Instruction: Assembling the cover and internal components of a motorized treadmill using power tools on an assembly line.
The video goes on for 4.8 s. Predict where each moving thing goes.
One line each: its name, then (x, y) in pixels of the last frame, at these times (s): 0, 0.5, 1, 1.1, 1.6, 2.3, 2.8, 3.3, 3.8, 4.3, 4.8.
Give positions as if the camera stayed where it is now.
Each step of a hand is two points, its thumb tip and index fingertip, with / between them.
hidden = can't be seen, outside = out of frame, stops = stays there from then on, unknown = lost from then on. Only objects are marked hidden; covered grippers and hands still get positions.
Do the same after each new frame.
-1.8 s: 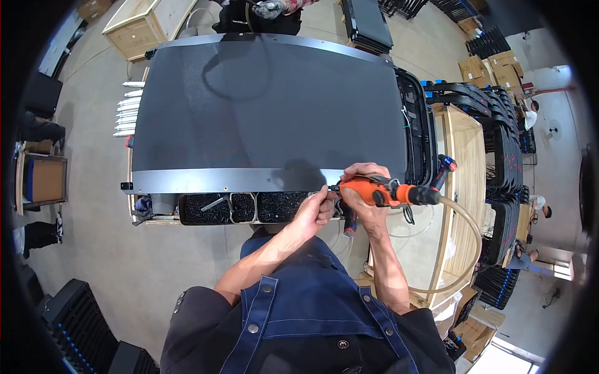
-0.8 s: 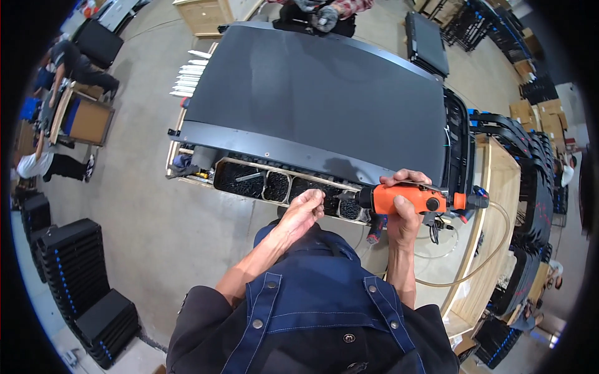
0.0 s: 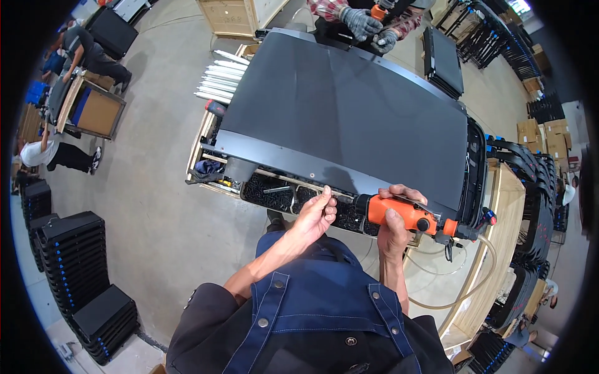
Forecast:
orange pneumatic screwdriver: (404, 214) (353, 176) (345, 171) (359, 178) (366, 187) (328, 178) (301, 175) (241, 139) (234, 130) (295, 177) (415, 289)
left hand: (326, 188)/(331, 196) (310, 183)/(319, 194) (295, 198)/(303, 202) (292, 197)/(300, 204) (281, 201)/(291, 199) (250, 190)/(261, 189) (237, 180)/(243, 181) (232, 152)/(243, 160) (219, 177)/(236, 185) (247, 197)/(253, 206) (325, 212)/(323, 212)
right hand: (391, 212)/(409, 191) (315, 171)/(331, 151) (313, 168)/(322, 145) (320, 174)/(335, 149) (352, 185)/(365, 159) (305, 173)/(324, 149) (268, 162)/(292, 143) (208, 138)/(217, 115) (203, 140)/(203, 120) (254, 166)/(281, 138) (426, 285)/(425, 288)

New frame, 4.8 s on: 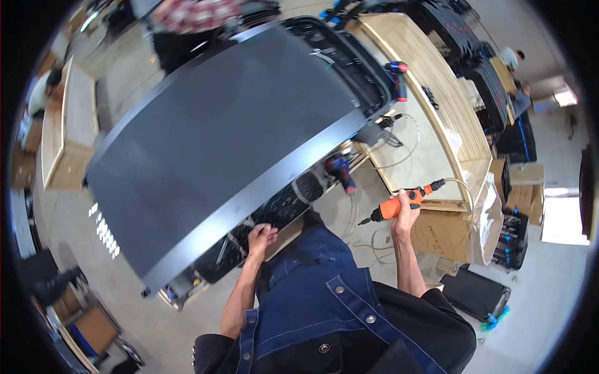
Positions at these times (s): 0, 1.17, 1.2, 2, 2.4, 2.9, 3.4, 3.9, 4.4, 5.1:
orange pneumatic screwdriver: (398, 205) (398, 125) (398, 125) hidden hidden hidden hidden hidden hidden hidden
large white foam sheet: hidden (432, 72) (432, 72) (385, 86) (424, 73) (475, 116) (463, 160) (406, 159) (433, 166) (419, 179)
left hand: (269, 224)/(270, 225) (386, 181)/(380, 182) (396, 172)/(390, 174) (420, 100)/(419, 97) (423, 87)/(414, 86) (470, 134)/(479, 138) (457, 153)/(458, 147) (409, 142)/(408, 143) (436, 152)/(432, 156) (419, 159)/(416, 162)
right hand: (402, 192)/(405, 193) (440, 128)/(430, 123) (443, 122)/(435, 119) (393, 128)/(395, 132) (435, 99)/(430, 101) (477, 139)/(474, 124) (463, 156)/(459, 149) (415, 176)/(420, 173) (415, 189)/(416, 192) (442, 173)/(446, 175)

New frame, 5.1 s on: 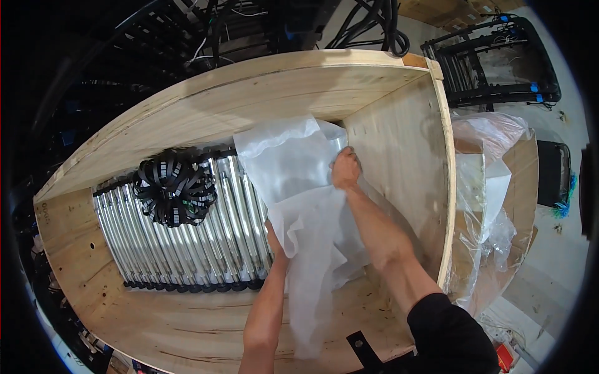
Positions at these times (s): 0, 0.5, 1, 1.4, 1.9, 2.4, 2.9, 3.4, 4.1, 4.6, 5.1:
large white foam sheet: (309, 257) (314, 261) outside (432, 318) (472, 195) (472, 195) (472, 195) hidden hidden hidden hidden
smaller white foam sheet: (295, 164) (284, 169) (345, 329) (527, 250) (481, 219) (481, 219) (481, 219) hidden hidden hidden hidden
steel roller with black pulley: hidden hidden hidden hidden hidden (345, 222) (339, 210) (349, 198) outside outside outside
left hand: (278, 222)/(282, 219) (279, 233)/(283, 218) (244, 273)/(254, 225) (490, 321)/(493, 257) (291, 369)/(283, 362) (293, 370)/(288, 364) (300, 373)/(294, 368) (304, 371)/(298, 369) outside outside outside
right hand: (335, 161)/(345, 151) (320, 202)/(321, 199) (301, 361)/(309, 287) (516, 275)/(534, 227) (416, 283)/(407, 275) (465, 272)/(462, 258) (342, 175)/(343, 166) (340, 162)/(348, 153) unknown

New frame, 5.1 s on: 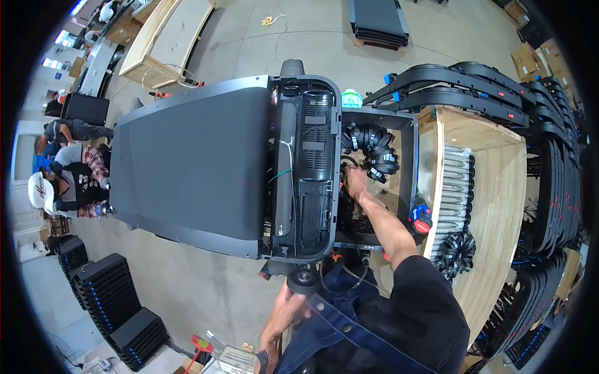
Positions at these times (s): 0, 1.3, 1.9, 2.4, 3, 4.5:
steel roller with black pulley: (301, 285) (289, 301) (241, 80) (232, 83) (257, 178) hidden
black rubber drive belt: (349, 165) (319, 278) (326, 74) (270, 66) hidden hidden
left hand: (305, 291)/(306, 276) (283, 291)/(290, 262) (252, 98)/(247, 93) (227, 110)/(218, 96) (259, 256)/(256, 254) (277, 252)/(271, 250)
right hand: (345, 176)/(348, 174) (308, 290)/(318, 267) (308, 56)/(319, 71) (239, 62)/(266, 70) (240, 72)/(258, 75) (360, 182)/(361, 181)

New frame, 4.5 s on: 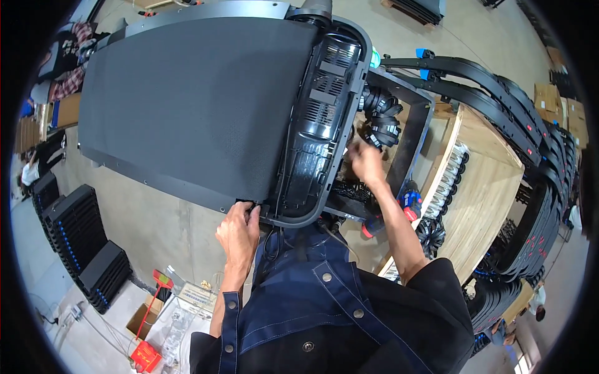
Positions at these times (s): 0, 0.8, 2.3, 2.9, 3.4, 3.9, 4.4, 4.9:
blue cordless drill with long bit: (406, 206) (406, 206) (406, 206) (379, 280) (354, 271) (363, 267) (363, 268) (363, 255)
left hand: (256, 209)/(249, 205) (247, 208)/(257, 202) (251, 200)/(253, 197) (249, 203)/(250, 197) (252, 203)/(254, 197) (250, 200)/(253, 192) (251, 204)/(253, 196) (245, 201)/(259, 195)
right hand: (358, 146)/(360, 145) (339, 214)/(338, 206) (355, 219)/(366, 214) (358, 265)/(369, 253) (330, 268)/(338, 252) (341, 265)/(348, 247) (346, 257)/(352, 233) (338, 258)/(348, 234)

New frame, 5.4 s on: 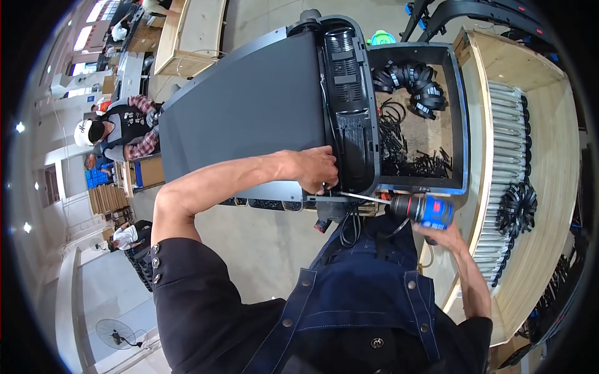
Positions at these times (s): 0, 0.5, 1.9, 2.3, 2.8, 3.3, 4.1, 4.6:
blue cordless drill with long bit: (429, 211) (430, 214) (428, 221) (458, 184) (459, 163) (447, 169) stops
right hand: (414, 232)/(421, 200) (417, 238)/(419, 215) (423, 228)/(420, 192) (441, 194)/(444, 185) (453, 180)/(465, 177) (328, 192)/(314, 200) (340, 197)/(347, 193) (347, 199)/(345, 191)

